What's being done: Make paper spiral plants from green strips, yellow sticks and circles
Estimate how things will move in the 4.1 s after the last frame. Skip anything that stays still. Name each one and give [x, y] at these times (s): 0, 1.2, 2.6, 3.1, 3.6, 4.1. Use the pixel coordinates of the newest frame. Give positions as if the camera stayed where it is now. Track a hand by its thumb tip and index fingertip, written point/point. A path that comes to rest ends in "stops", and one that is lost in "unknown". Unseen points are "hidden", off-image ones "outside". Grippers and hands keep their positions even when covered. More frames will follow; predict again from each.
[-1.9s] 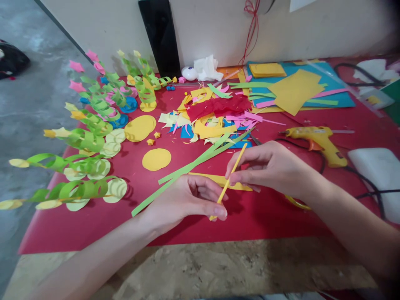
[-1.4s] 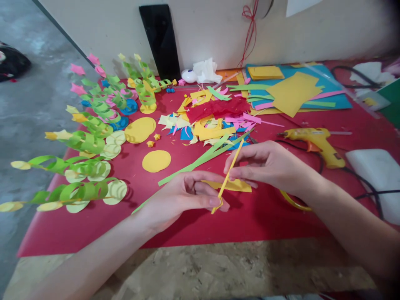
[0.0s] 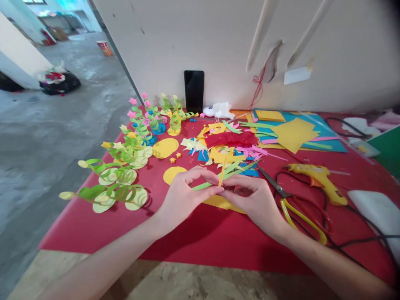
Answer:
rolled yellow paper stick: [223, 173] hidden [253, 228] [248, 224] [227, 223] [241, 208]
left hand: [224, 188]/[219, 187] [240, 230]/[238, 230] [254, 231]/[259, 246] [250, 231]/[252, 238] [248, 221]/[248, 229] [242, 213]/[241, 227]
right hand: [220, 190]/[220, 192] [181, 134]/[182, 132] [261, 228]/[255, 230] [253, 219]/[249, 225] [271, 203]/[271, 212] [321, 183]/[328, 180]

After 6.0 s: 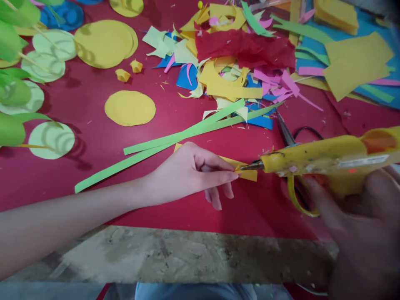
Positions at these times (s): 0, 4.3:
left hand: [237, 179]/[240, 188] [237, 179]/[235, 195]

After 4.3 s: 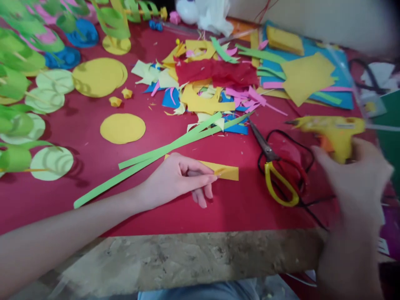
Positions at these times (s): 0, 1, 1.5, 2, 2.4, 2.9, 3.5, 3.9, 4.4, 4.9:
rolled yellow paper stick: [216, 172] hidden hidden hidden hidden hidden hidden hidden hidden [283, 299]

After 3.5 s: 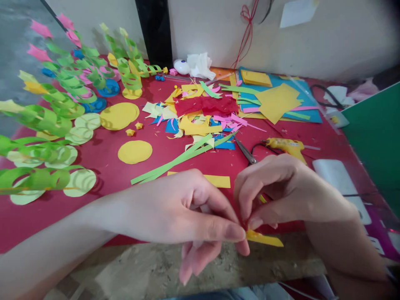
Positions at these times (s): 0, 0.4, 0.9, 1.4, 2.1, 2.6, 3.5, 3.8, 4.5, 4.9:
rolled yellow paper stick: [252, 237] [249, 242] [246, 250] [243, 251] [236, 248] [238, 251] [238, 179] [212, 219] [216, 237] [220, 237]
left hand: [244, 235]/[250, 269] [241, 245]/[245, 277] [238, 252]/[225, 287] [234, 249]/[227, 281] [237, 249]/[228, 277] [231, 248]/[222, 283] [227, 193]/[247, 191] [234, 178]/[245, 179] [235, 195]/[238, 201] [237, 200]/[237, 202]
right hand: [250, 231]/[246, 224] [245, 233]/[236, 227] [246, 246]/[236, 246] [243, 251]/[233, 250] [234, 246]/[234, 249] [234, 248]/[231, 251] [260, 174]/[264, 165] [256, 182]/[258, 175] [247, 187]/[249, 186] [245, 189]/[247, 187]

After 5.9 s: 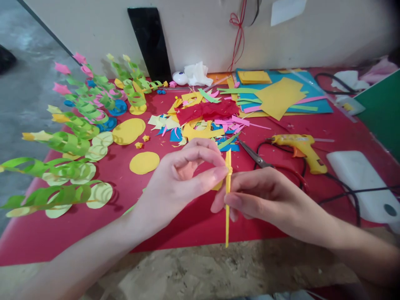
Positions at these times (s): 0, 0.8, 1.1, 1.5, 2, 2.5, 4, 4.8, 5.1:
rolled yellow paper stick: [227, 197] [227, 190] [227, 189] [227, 189] [227, 188] [225, 188] [224, 189] [222, 190] [224, 187]
left hand: [226, 169]/[227, 172] [223, 170]/[222, 172] [224, 169]/[219, 174] [225, 170]/[219, 176] [226, 170]/[222, 178] [225, 171]/[222, 180] [223, 175]/[224, 180] [223, 176]/[223, 182] [220, 170]/[224, 174]
right hand: [224, 205]/[216, 219] [223, 204]/[216, 211] [222, 202]/[221, 212] [221, 205]/[235, 215] [220, 207]/[235, 214] [219, 207]/[236, 215] [217, 205]/[229, 212] [217, 206]/[229, 214] [218, 201]/[228, 208]

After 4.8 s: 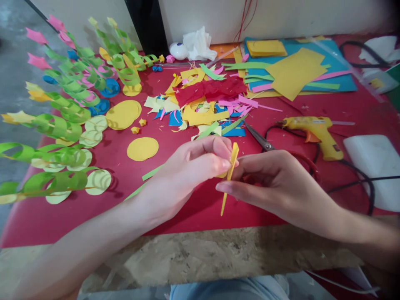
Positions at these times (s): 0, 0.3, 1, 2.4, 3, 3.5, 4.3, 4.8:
rolled yellow paper stick: [229, 178] [230, 174] [237, 165] [238, 166] [238, 165] [248, 151] [256, 147] [256, 148]
left hand: [230, 161]/[230, 168] [226, 154]/[232, 158] [224, 141]/[228, 133] [236, 156]/[238, 143] [233, 157]/[240, 155] [229, 156]/[235, 157] [244, 171]/[237, 159] [242, 160]/[237, 162]
right hand: [222, 195]/[236, 203] [223, 189]/[235, 197] [228, 180]/[242, 190] [228, 182]/[236, 188] [229, 183]/[238, 190] [235, 170]/[249, 180] [239, 170]/[258, 181] [239, 167]/[256, 178]

